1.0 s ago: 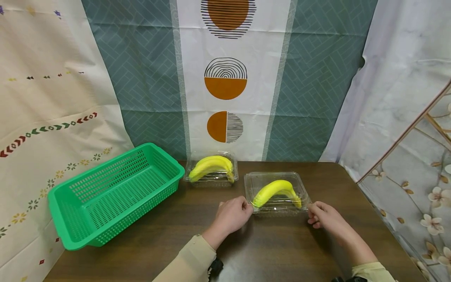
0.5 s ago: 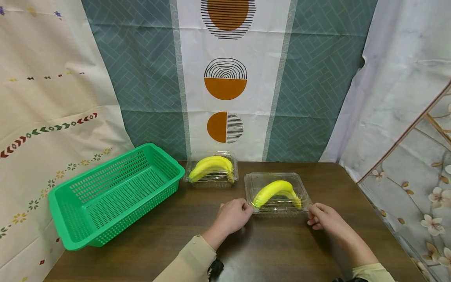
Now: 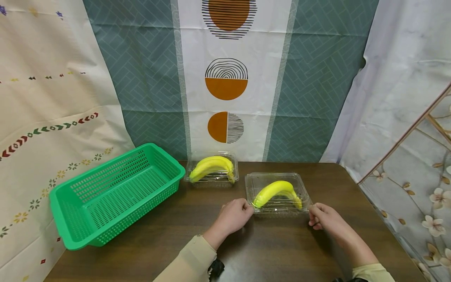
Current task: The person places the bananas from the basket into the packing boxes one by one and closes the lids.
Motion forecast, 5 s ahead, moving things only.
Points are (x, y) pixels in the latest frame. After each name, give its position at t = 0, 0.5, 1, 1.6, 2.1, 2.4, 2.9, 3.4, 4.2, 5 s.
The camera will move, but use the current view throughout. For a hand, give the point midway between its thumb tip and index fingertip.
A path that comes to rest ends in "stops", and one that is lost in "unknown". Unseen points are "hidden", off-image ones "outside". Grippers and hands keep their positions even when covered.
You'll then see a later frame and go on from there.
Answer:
left hand: (245, 213) (245, 214) (246, 214) (245, 212) (247, 204) (248, 199) (251, 198) (258, 204) (266, 215) (265, 216)
right hand: (309, 213) (310, 215) (310, 216) (308, 214) (308, 206) (308, 202) (305, 202) (300, 205) (290, 215) (289, 216)

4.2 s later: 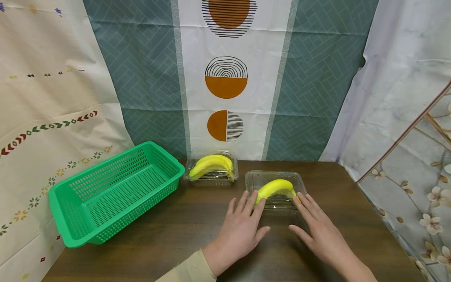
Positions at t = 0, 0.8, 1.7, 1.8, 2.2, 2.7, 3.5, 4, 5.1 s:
clear plastic box with banana: (277, 191) (277, 190) (275, 186) (275, 185) (274, 182) (272, 179) (271, 174) (270, 172) (268, 170)
left hand: (265, 214) (264, 214) (262, 207) (262, 206) (262, 203) (261, 197) (259, 191) (258, 189) unknown

